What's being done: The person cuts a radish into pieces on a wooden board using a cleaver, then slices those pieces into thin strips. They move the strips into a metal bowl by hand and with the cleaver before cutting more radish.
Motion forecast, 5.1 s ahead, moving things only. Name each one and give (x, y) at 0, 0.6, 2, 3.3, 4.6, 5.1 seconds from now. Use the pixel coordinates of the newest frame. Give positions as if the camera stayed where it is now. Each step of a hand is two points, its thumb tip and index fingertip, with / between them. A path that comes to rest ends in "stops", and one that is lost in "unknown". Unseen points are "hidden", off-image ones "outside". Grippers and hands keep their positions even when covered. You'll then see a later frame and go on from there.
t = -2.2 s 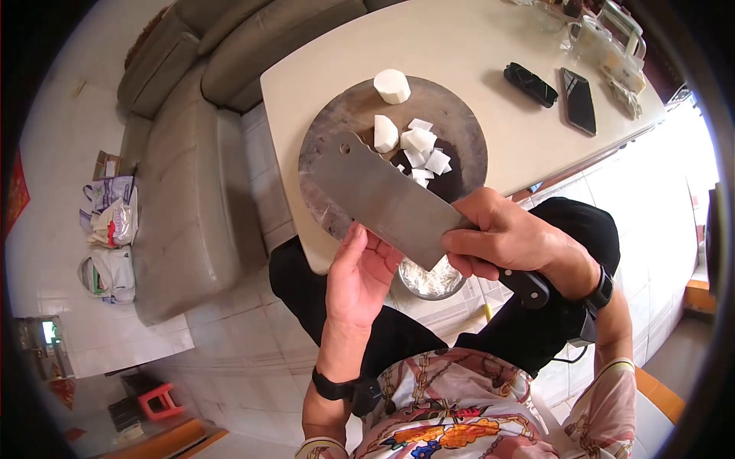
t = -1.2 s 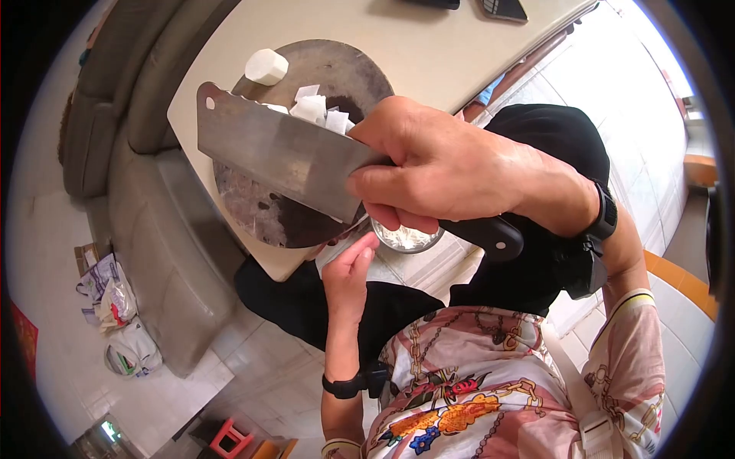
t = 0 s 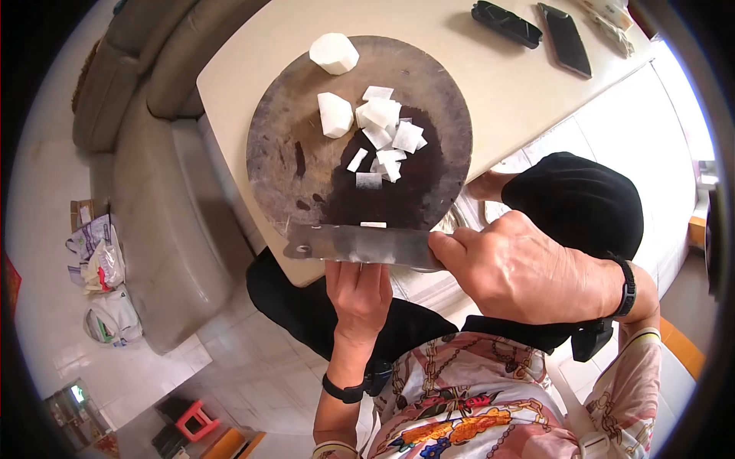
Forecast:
steel cleaver with black handle: (367, 246) (345, 238) (335, 232) (354, 250) (365, 244) (374, 228)
right hand: (476, 277)/(471, 255) (446, 269)/(437, 243) (422, 268)/(406, 252) (442, 281)/(440, 268) (458, 282)/(449, 268) (460, 270)/(457, 262)

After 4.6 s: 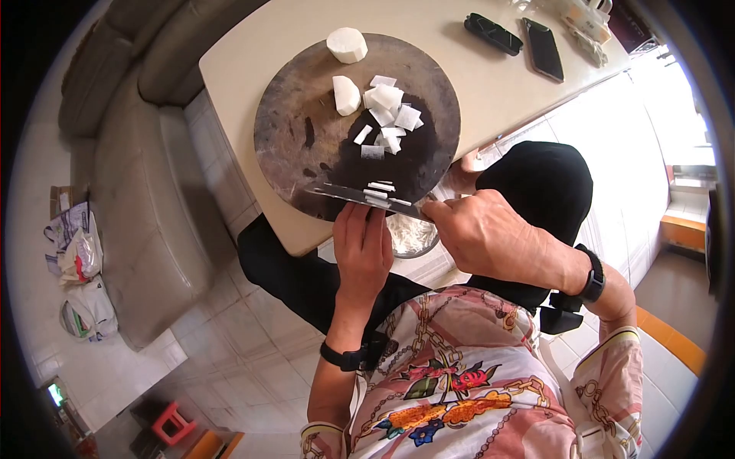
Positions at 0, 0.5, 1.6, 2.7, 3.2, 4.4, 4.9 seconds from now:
steel cleaver with black handle: (374, 201) (383, 186) (381, 204) (366, 198) (367, 199) (380, 191) (380, 206)

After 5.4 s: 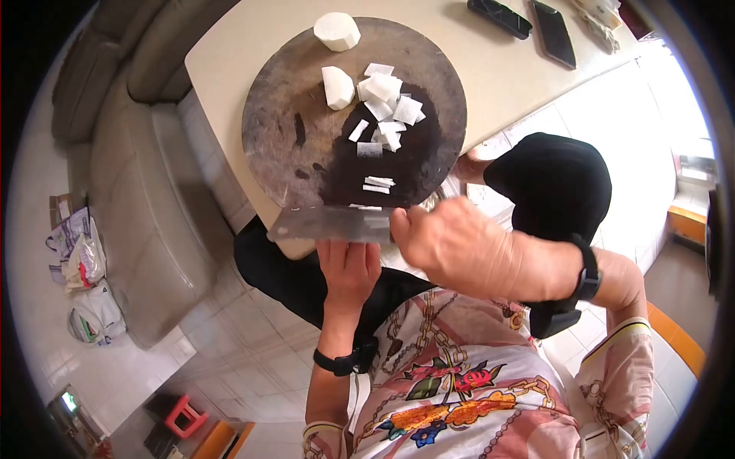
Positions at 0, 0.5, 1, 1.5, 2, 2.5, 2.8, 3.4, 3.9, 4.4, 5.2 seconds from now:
steel cleaver with black handle: (340, 224) (391, 184) (392, 184) (401, 175) (400, 173) (390, 192) (374, 195) (395, 173) (401, 218) (454, 201) (435, 250)
bunch of thin radish strips: (378, 185) (377, 185) (376, 186) (379, 185) (380, 191) (381, 197) (377, 198) (369, 202) (369, 202) (369, 202) (373, 266)
left hand: (367, 235)/(364, 218) (391, 216)/(379, 193) (385, 217)/(376, 197) (391, 204)/(379, 181) (383, 213)/(370, 190) (387, 211)/(378, 192) (390, 211)/(379, 191) (328, 209)/(323, 184) (333, 234)/(355, 203) (332, 245)/(344, 228) (359, 245)/(363, 236)
right hand: (432, 246)/(412, 224) (479, 227)/(473, 216) (479, 224)/(469, 212) (481, 218)/(471, 204) (475, 219)/(464, 203) (480, 225)/(470, 216) (462, 221)/(456, 216) (454, 234)/(472, 255) (447, 266)/(460, 286) (505, 238)/(511, 242) (493, 290)/(497, 294)

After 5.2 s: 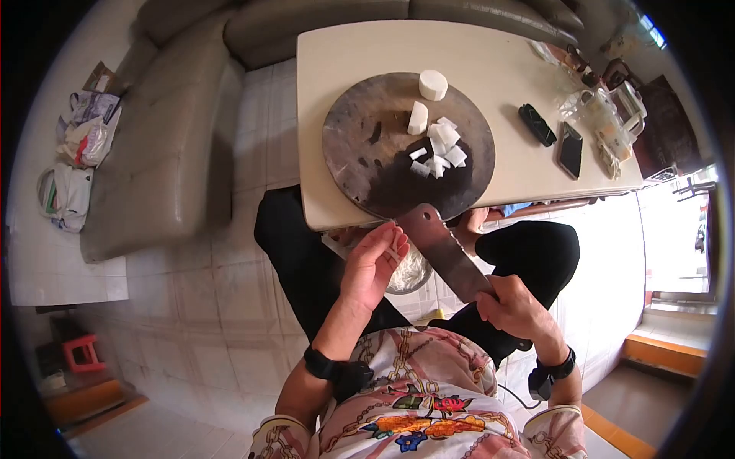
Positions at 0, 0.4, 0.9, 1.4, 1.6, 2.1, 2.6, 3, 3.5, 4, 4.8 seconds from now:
steel cleaver with black handle: (446, 255) (495, 249) (497, 245) (497, 242) (499, 242) (502, 241) (504, 238) (502, 239) stops
translucent rectangular radish slice: (420, 169) (420, 169) (420, 169) (420, 169) (420, 169) (420, 169) (426, 169) (422, 187) (428, 200) stops
narrow radish slice: (417, 153) (417, 153) (417, 153) (417, 153) (417, 153) (417, 153) (417, 153) (417, 153) (417, 153) (426, 172) (427, 195)
left hand: (385, 233)/(390, 227) (392, 253)/(395, 253) (390, 259)/(391, 255) (384, 257)/(385, 248) (390, 259)/(387, 249) (416, 247)/(412, 242) (423, 180)/(431, 164) (420, 188)/(425, 178) (418, 161)/(424, 147) (421, 171)/(433, 168) (431, 210)/(433, 187)
right hand: (482, 298)/(484, 304) (520, 293)/(519, 310) stops

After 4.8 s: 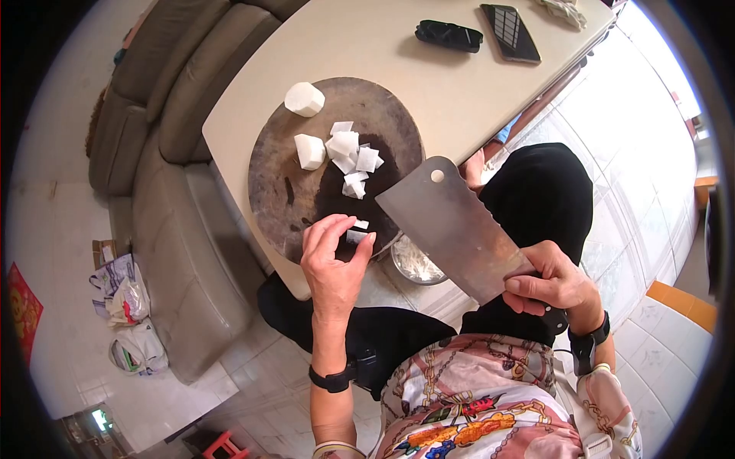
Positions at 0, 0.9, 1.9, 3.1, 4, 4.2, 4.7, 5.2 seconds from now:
small white radish slice: hidden (354, 178) (343, 174) (354, 219) stops
white rectangular radish slice: hidden (354, 186) (354, 186) (352, 186) (356, 206) stops
left hand: (371, 237)/(354, 219) (366, 232)/(353, 223) (336, 184)/(332, 177) (357, 194)/(345, 174) (366, 212)/(346, 202) (360, 212)/(339, 199) (356, 186)/(347, 177) (357, 188)/(352, 176)

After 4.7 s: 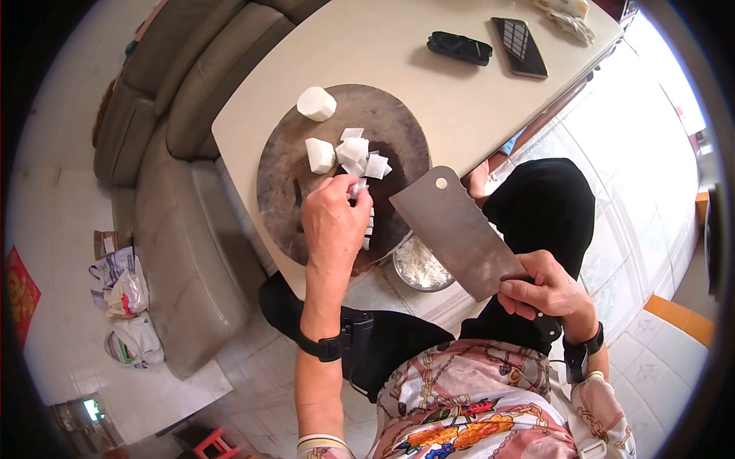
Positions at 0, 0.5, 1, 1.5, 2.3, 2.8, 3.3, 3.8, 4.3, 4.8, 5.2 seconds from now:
square radish slice: (358, 188) (363, 191) (334, 234) (357, 257) (358, 250) (358, 249) (358, 249) hidden hidden hidden hidden
thin translucent radish slice: hidden hidden hidden hidden hidden (328, 250) (345, 207) (369, 196) (364, 203) stops
left hand: (365, 191)/(357, 182) (365, 194)/(361, 182) (333, 232)/(335, 229) (362, 256)/(354, 268) (355, 249)/(343, 257) (315, 249)/(323, 238) (337, 210)/(339, 199) (371, 205)/(368, 194) (369, 213)/(358, 206) (366, 214)/(364, 206) (364, 217)/(361, 208)
right hand: (505, 287)/(512, 303) (502, 288)/(512, 305) (506, 288)/(512, 303) (501, 288)/(508, 304) (500, 290)/(506, 302) (497, 288)/(505, 301) (500, 288)/(505, 301) (501, 286)/(505, 298) (500, 288)/(504, 298) (499, 288)/(499, 296) unknown

